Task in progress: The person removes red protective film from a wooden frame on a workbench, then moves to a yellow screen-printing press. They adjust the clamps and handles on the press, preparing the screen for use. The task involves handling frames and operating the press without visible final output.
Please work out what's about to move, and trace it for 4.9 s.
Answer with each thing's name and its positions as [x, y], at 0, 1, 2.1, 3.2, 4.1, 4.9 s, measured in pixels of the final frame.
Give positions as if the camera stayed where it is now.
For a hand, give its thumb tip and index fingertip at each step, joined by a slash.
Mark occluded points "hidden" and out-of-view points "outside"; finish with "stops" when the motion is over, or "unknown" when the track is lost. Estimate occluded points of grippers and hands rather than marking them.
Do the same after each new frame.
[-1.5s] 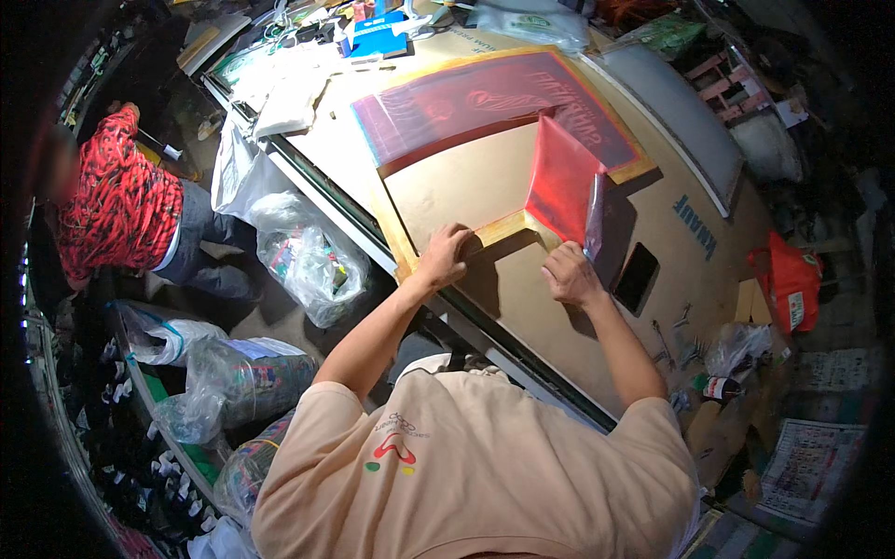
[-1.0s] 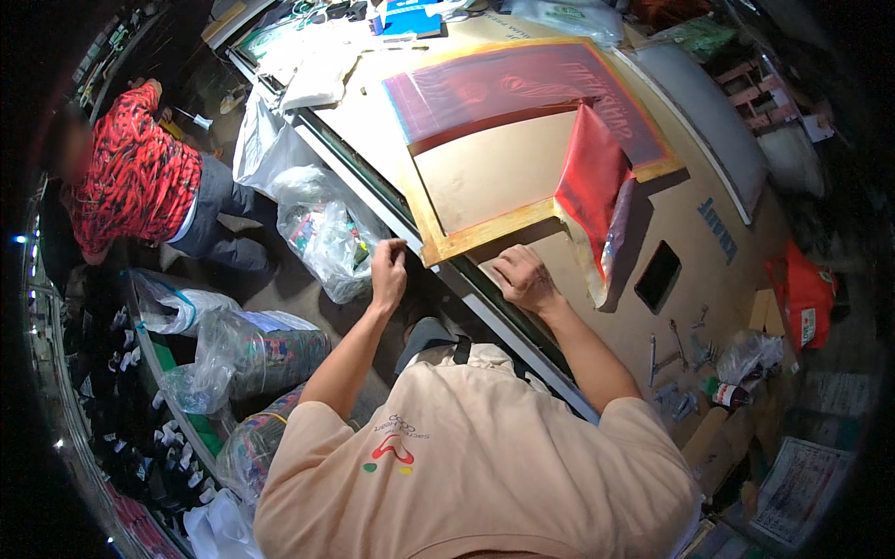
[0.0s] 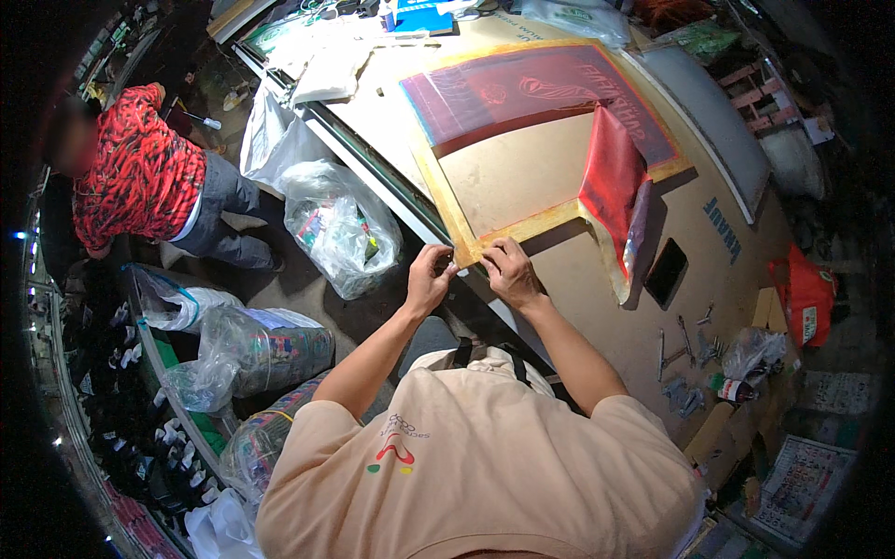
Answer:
left hand: [456, 265]/[452, 251] [453, 251]/[447, 247] [412, 267]/[418, 247] [440, 272]/[438, 263] [447, 267]/[446, 253] [459, 276]/[460, 268]

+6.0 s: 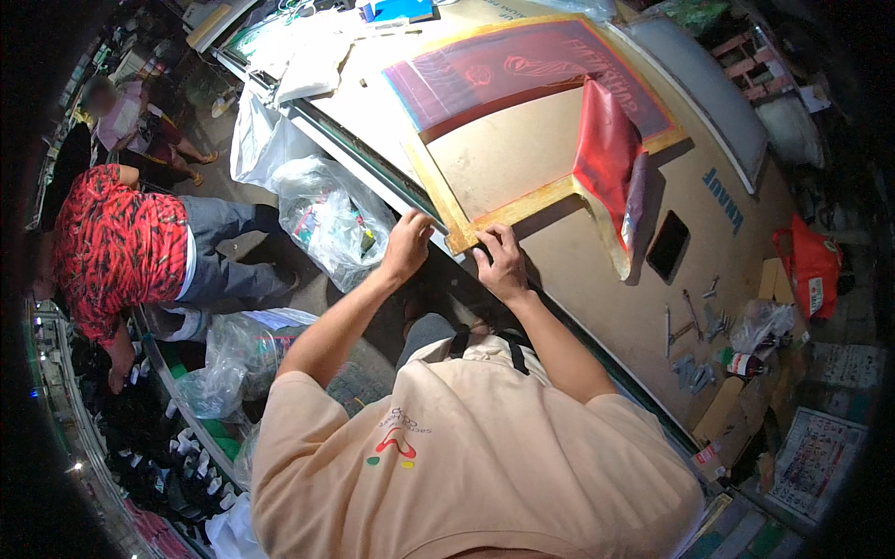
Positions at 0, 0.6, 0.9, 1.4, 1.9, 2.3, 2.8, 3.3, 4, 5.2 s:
red mesh film: [571, 84] [571, 84] [571, 84] [571, 84] [571, 84] [571, 84] [571, 84] [571, 84] [571, 84] [539, 100]
yellow tape strip: hidden hidden hidden [434, 193] [442, 120] [451, 119] [420, 123] [341, 118] [308, 116] [366, 203]
left hand: [427, 228]/[433, 218] [458, 262]/[449, 236] [459, 261]/[449, 239] [465, 261]/[450, 241] [479, 275]/[463, 255] [439, 188]/[421, 166] [422, 158]/[420, 155] [324, 100]/[327, 110] [378, 122]/[367, 109] [382, 153]/[389, 138]
right hand: [478, 253]/[479, 235] [457, 253]/[462, 249] [470, 229]/[474, 227] [458, 253]/[464, 234] [478, 103]/[476, 104] [486, 105]/[483, 107] [438, 198]/[452, 183] [471, 231]/[484, 211] [446, 208]/[461, 190] [445, 172]/[442, 165]

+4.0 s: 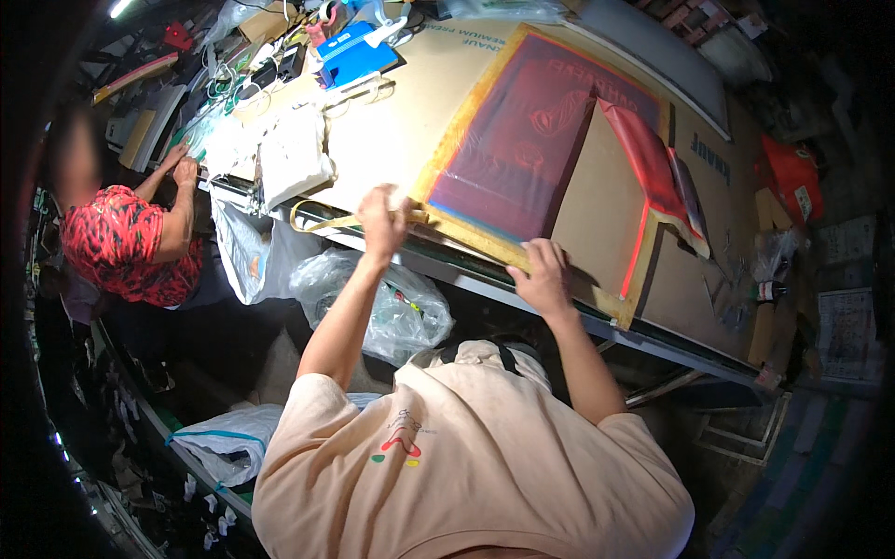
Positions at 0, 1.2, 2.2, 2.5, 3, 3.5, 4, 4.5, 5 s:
yellow wooden screen frame: [557, 165] [558, 170] [567, 180] [562, 175] [553, 168] [540, 163] [545, 156] [556, 169] [549, 162]
red mesh film: [559, 123] [559, 132] [577, 113] [563, 105] [548, 101] [539, 97] [572, 103] stops
yellow tape strip: [329, 221] [438, 296] [438, 296] [438, 296] hidden hidden hidden hidden [399, 251]
left hand: [398, 198]/[380, 187] [418, 231]/[421, 214] [503, 273]/[485, 249] [502, 274]/[479, 250] [468, 260]/[469, 241] [474, 251]/[473, 242] [472, 242]/[470, 234] [451, 186]/[428, 181] [439, 191]/[417, 190]
right hand: [513, 269]/[523, 249] [498, 234]/[492, 228] [494, 165]/[492, 169] [442, 129]/[442, 126] [440, 209]/[421, 204] [433, 178]/[432, 177] [529, 102]/[533, 101] [462, 261]/[476, 242] [465, 313]/[453, 273]

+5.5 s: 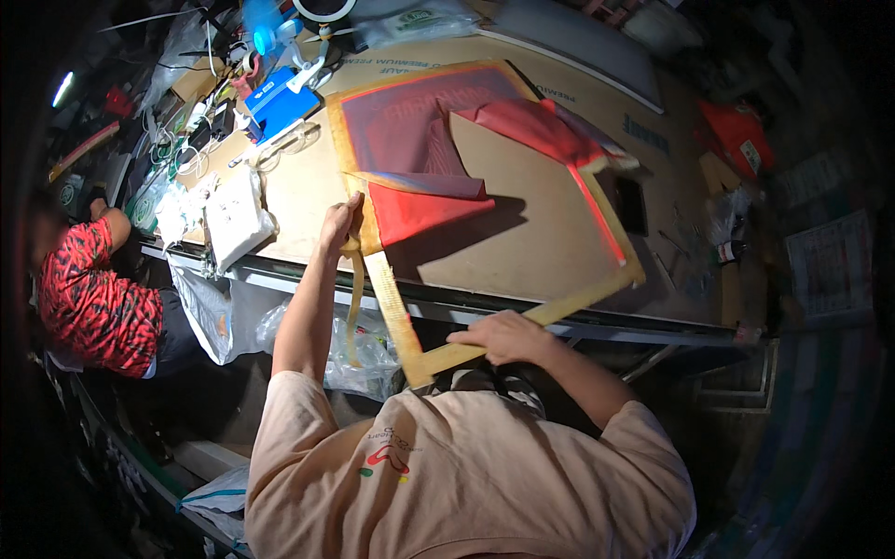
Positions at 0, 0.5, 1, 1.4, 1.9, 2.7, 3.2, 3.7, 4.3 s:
yellow wooden screen frame: [475, 203] [545, 180] [530, 171] [483, 197] [455, 206] [464, 198] [455, 206] [456, 222] [459, 213]
red mesh film: [441, 151] [467, 143] [485, 185] [457, 236] [446, 246] [435, 232] [432, 252] [407, 266] [406, 238]
yellow tape strip: [355, 293] [444, 277] [541, 311] [579, 340] [561, 326] [538, 306] [438, 311] [437, 333] [436, 360]
left hand: [358, 189]/[359, 211] [441, 213]/[443, 221] [515, 260]/[513, 255] [569, 286]/[572, 294] [575, 273]/[579, 240] [565, 240]/[559, 232] [510, 347]/[509, 333] [465, 382]/[470, 361] [521, 279]/[528, 253]
right hand: [489, 351]/[454, 337] [630, 281]/[623, 266] [596, 271]/[605, 246] [591, 228]/[596, 216] [569, 218]/[573, 212] [570, 207]/[578, 200] [571, 208]/[575, 197] [533, 244]/[565, 233] [531, 247]/[562, 240]

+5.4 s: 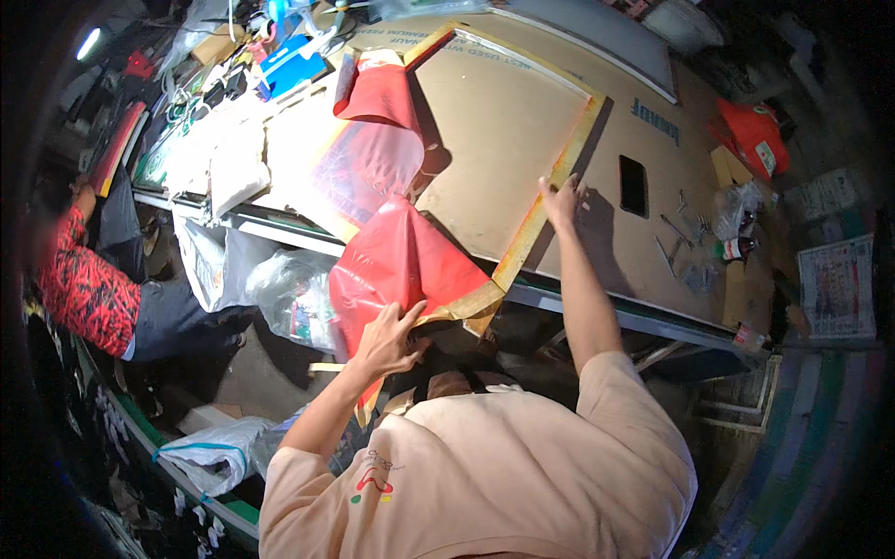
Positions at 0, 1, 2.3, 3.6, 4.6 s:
yellow wooden screen frame: [454, 161] [462, 144] [466, 131] [461, 143] [486, 137]
red mesh film: [385, 231] [403, 201] [398, 200] [395, 197] [351, 194]
yellow tape strip: [329, 368] [388, 281] [381, 280] hidden [305, 275]
left hand: [414, 347]/[414, 321] [486, 293]/[492, 283] [502, 291]/[496, 280] [432, 264]/[420, 258] [391, 248]/[397, 203]
right hand: [539, 181]/[577, 177] [531, 198]/[553, 192] [523, 204]/[553, 192] [479, 227]/[485, 229] [470, 232]/[469, 224]

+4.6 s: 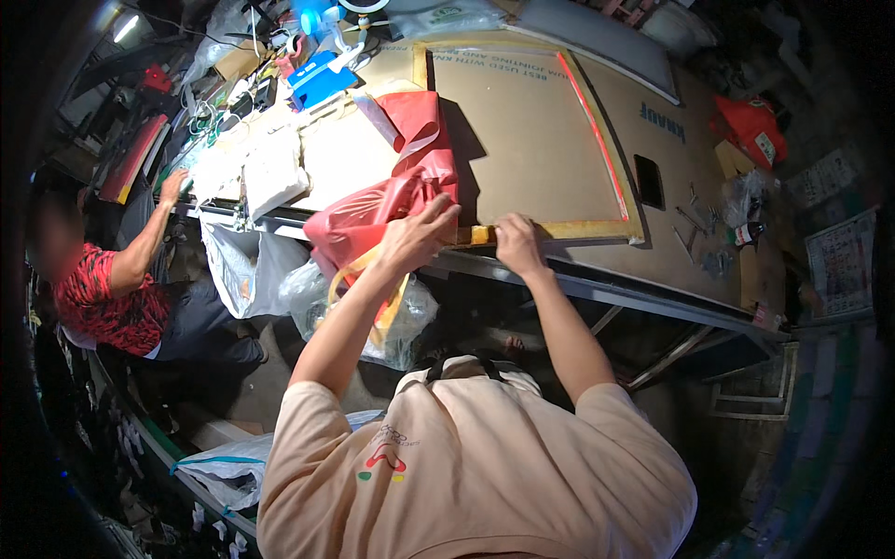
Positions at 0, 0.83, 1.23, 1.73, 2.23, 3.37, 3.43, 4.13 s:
yellow wooden screen frame: [517, 140] [519, 160] [533, 157] [562, 158] [527, 144] [471, 161] [471, 160] [479, 159]
red mesh film: [392, 196] [392, 215] [432, 215] [513, 224] [531, 224] [444, 269] [441, 274] [445, 251]
yellow tape strip: [350, 273] hidden hidden hidden hidden hidden hidden [427, 295]
left hand: [434, 245]/[441, 201] [415, 284]/[427, 269] [469, 297]/[484, 285] [596, 289]/[591, 281] [607, 235]/[600, 240] [426, 337]/[432, 326] [427, 325]/[427, 317] [500, 269]/[525, 228]
right hand: [507, 229]/[505, 221] [484, 278]/[496, 272] [553, 261]/[561, 262] [612, 232]/[622, 234] [597, 188]/[604, 188] [595, 185]/[604, 160] [596, 185]/[605, 161] [525, 230]/[525, 218]

